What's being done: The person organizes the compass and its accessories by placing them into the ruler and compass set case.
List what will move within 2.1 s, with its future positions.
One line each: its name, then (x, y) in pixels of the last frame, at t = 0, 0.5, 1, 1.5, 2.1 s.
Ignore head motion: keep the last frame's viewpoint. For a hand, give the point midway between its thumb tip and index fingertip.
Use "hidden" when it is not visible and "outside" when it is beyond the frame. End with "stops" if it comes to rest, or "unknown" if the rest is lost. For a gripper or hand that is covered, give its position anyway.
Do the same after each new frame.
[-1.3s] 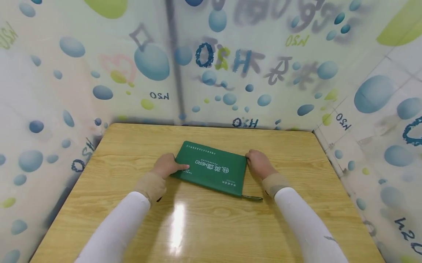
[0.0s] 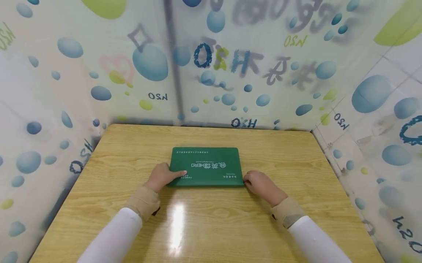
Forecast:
left hand: (174, 173) (172, 151) (164, 169) (182, 194) (187, 173)
right hand: (241, 184) (250, 185) (255, 176) (239, 172) (226, 177)

